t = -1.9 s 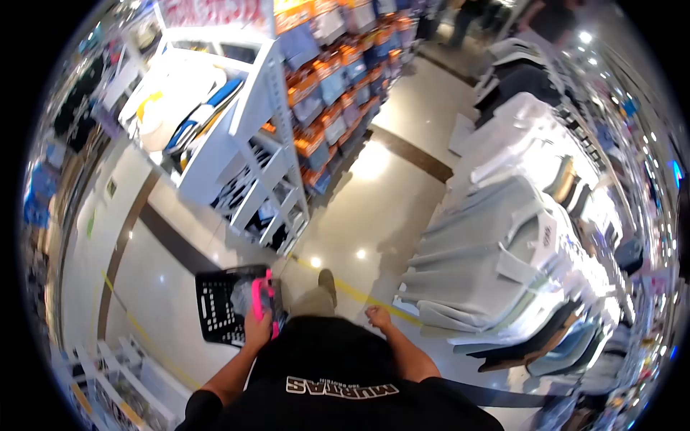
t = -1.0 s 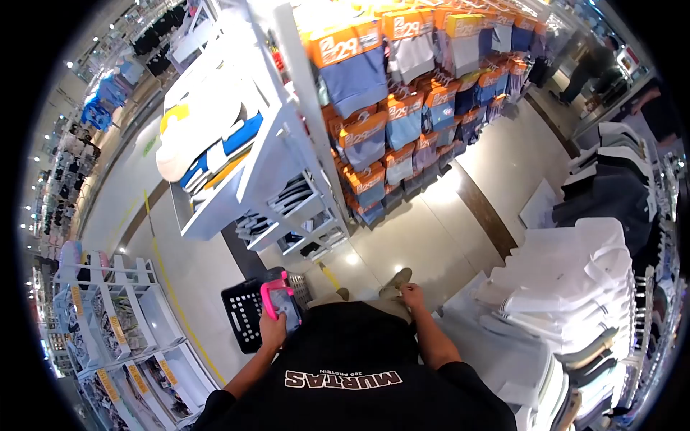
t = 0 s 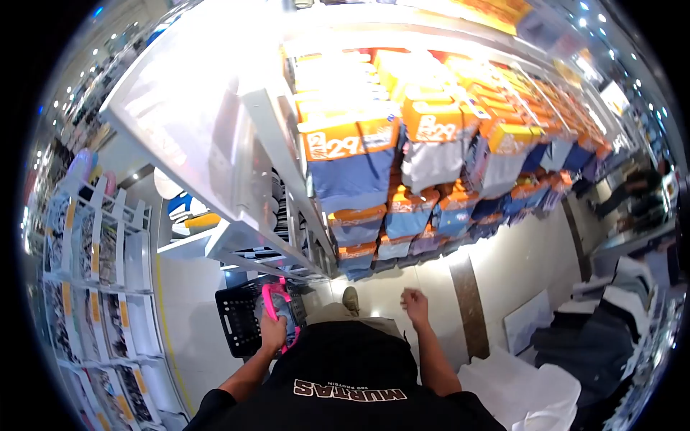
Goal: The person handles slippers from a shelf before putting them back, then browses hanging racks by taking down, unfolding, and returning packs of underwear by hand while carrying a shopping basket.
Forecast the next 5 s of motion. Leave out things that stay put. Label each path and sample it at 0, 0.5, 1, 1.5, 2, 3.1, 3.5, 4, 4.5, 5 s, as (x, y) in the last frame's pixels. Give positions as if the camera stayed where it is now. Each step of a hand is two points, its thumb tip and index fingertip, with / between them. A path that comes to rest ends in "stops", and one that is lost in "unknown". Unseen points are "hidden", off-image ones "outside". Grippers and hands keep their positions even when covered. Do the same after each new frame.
black shopping basket with pink handle: (257, 315) (256, 325) (272, 324) (286, 325) stops
slate blue underwear pack: (350, 162) (345, 166) (344, 164) (385, 202) (385, 266) (421, 261) (421, 265) (417, 224) (351, 161) (360, 163)
left hand: (281, 318)/(276, 312) (276, 339)/(271, 335) (312, 352)/(304, 349) (337, 341)/(322, 340) (399, 298)/(363, 281) (417, 260)/(421, 255) (410, 273)/(416, 270) (375, 297)/(373, 292) (323, 324)/(317, 322) (332, 322)/(323, 321)
right hand: (405, 293)/(405, 292) (374, 154)/(399, 120) (372, 157)/(376, 127) (422, 164)/(403, 147) (402, 233)/(388, 229) (433, 268)/(426, 260) (449, 247)/(430, 255) (434, 225)/(432, 219) (376, 175)/(370, 156) (461, 153)/(490, 123)

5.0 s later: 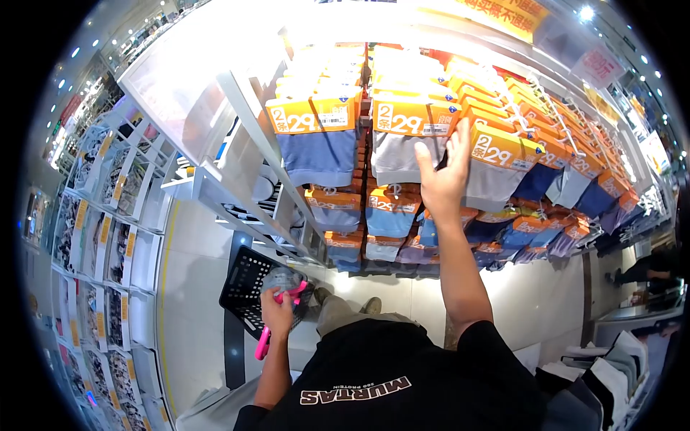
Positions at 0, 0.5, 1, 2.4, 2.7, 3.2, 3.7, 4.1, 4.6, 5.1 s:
light grey underwear pack: (408, 142) (409, 141) (387, 256) (400, 256) (396, 262) (402, 247) (408, 145) stops
light blue underwear pack: (391, 212) (391, 212) (391, 212) (391, 212) (391, 212) (391, 212) (391, 212) (391, 212) (386, 219) (395, 265)
left hand: (284, 293)/(277, 290) (282, 293)/(272, 288) (375, 286)/(377, 276) (354, 260)/(370, 263) (360, 267)/(372, 266) (353, 269)/(360, 269) (286, 268)/(289, 268) (278, 280)/(278, 281) (322, 275)/(322, 273) (360, 284)/(360, 269)
right hand: (420, 146)/(463, 121) (436, 139)/(440, 127) (412, 236)/(423, 211) (437, 246)/(418, 244) (424, 252)/(412, 255) (424, 238)/(419, 231) (424, 134)/(422, 124) (407, 204)/(411, 188) (398, 221)/(406, 209) (422, 234)/(417, 227)

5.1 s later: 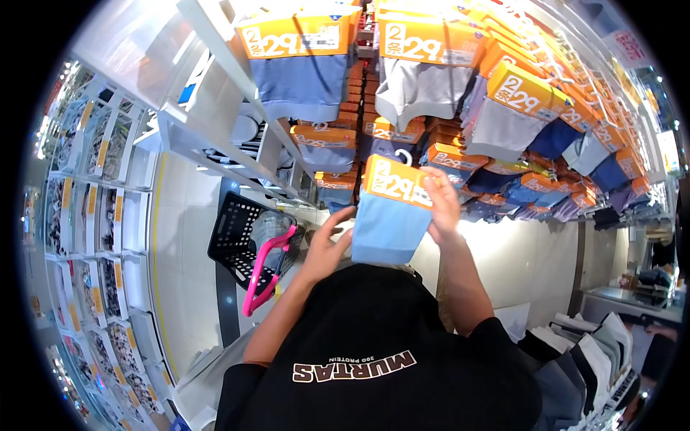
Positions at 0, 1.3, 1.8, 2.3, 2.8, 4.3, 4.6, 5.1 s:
light blue underwear pack: (392, 211) (370, 212) (374, 212) (408, 160) (398, 171) (389, 153) stops
grey-purple and navy underwear pack: (326, 149) (326, 149) (326, 149) (326, 149) (326, 149) (316, 150) (320, 175) (363, 218)
left hand: (353, 233)/(353, 215) (351, 230)/(358, 232) (345, 226)/(350, 233) (270, 224)/(272, 219) (276, 237)/(273, 238) (274, 235)/(269, 238) (273, 233)/(269, 236) (342, 230)/(353, 229)
right hand: (427, 179)/(421, 170) (405, 205)/(389, 203) (414, 202)/(395, 201) (421, 164)/(412, 160) (410, 172)/(404, 168) (330, 153)/(341, 143) (336, 160)/(337, 155) (389, 193)/(384, 185)

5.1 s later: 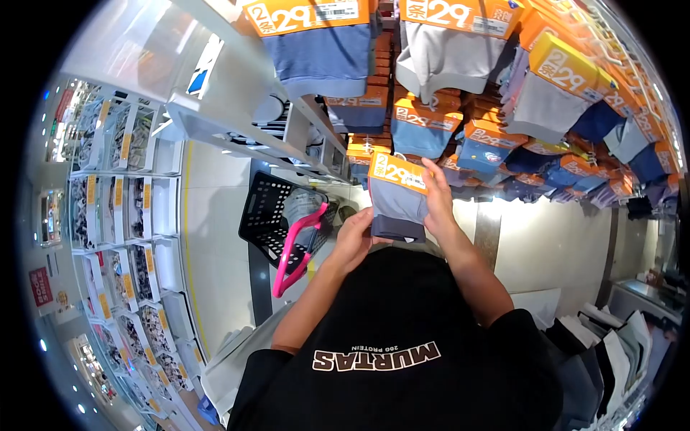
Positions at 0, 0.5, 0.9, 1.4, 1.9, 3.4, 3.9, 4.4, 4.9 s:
black shopping basket with pink handle: (286, 220) (286, 220) (286, 220) (286, 220) (286, 220) (291, 215) (295, 223) (295, 227) (307, 235)
grey-purple and navy underwear pack: (398, 198) (391, 202) (401, 197) (398, 202) (394, 206) (354, 122) stops
left hand: (375, 212)/(387, 210) (380, 206)/(380, 212) (367, 206)/(371, 211) (385, 203)/(390, 202) (373, 208)/(381, 205) (311, 253)/(309, 252) (324, 253)/(324, 255) (337, 249)/(335, 246) (344, 245)/(343, 244)
right hand: (424, 171)/(420, 162) (397, 221)/(401, 201) (427, 186)/(414, 184) (408, 206)/(410, 205) (413, 200)/(408, 204) (377, 148)/(376, 136) (426, 260)/(428, 259) stops

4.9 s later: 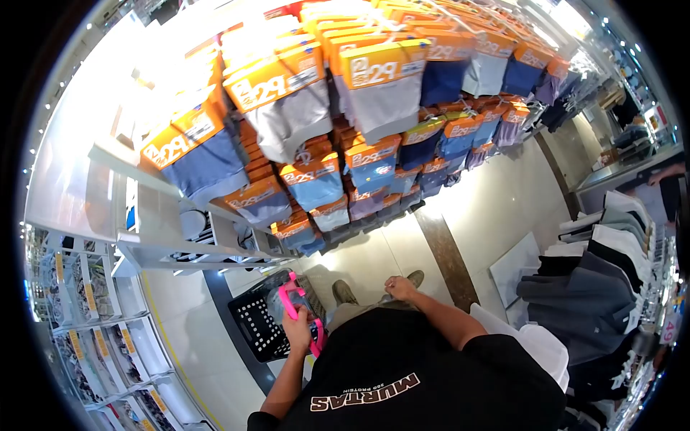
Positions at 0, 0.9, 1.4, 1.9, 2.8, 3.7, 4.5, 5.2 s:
black shopping basket with pink handle: (273, 315) (346, 290) (372, 259) (377, 253) (412, 234) (403, 249) stops
dusty blue underwear pack: (488, 123) (488, 123) (488, 123) (488, 123) (501, 126) (517, 169) (507, 165) (525, 116)
left hand: (302, 307)/(302, 307) (354, 261)/(353, 265) (422, 227)/(416, 225) (430, 229)/(420, 228) (488, 223)/(474, 226) (514, 168)/(516, 173) (506, 172)/(506, 172) (498, 193)/(494, 194)
right hand: (385, 289)/(386, 286) (481, 273)/(479, 273) (483, 239)/(482, 239) (505, 119)/(507, 111) (511, 121)/(505, 116) (528, 166)/(522, 159) (508, 153)/(503, 156) (527, 113)/(526, 104)

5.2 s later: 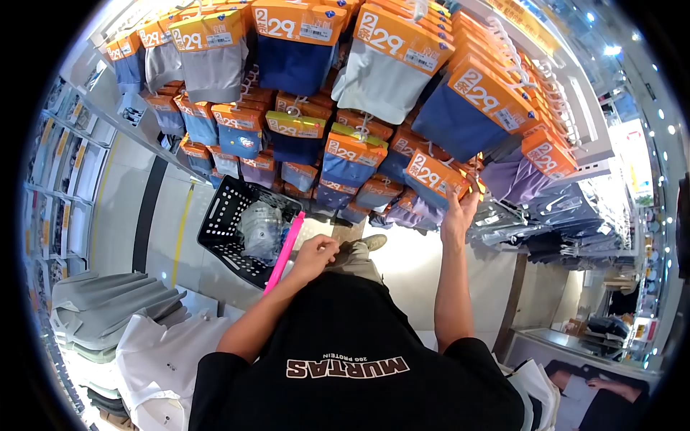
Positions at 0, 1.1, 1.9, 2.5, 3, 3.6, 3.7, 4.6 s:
dusty blue underwear pack: (433, 181) (399, 174) stops
dark blue underwear pack: (471, 111) (471, 111) (454, 170) (363, 240) (349, 231) (344, 232) (344, 233) (490, 120)
left hand: (337, 246)/(336, 245) (334, 246)/(334, 248) (340, 245)/(343, 241) (341, 240)/(340, 249) (333, 238)/(326, 240) (332, 236)/(341, 232) (332, 243)/(340, 238) (304, 240)/(302, 234)
right hand: (450, 185)/(465, 176) (475, 137)/(516, 134) (498, 169)/(509, 144) (377, 225)/(394, 200) (358, 234)/(359, 228) (342, 248)/(350, 238) (339, 250)/(348, 239) (529, 133)/(530, 126)

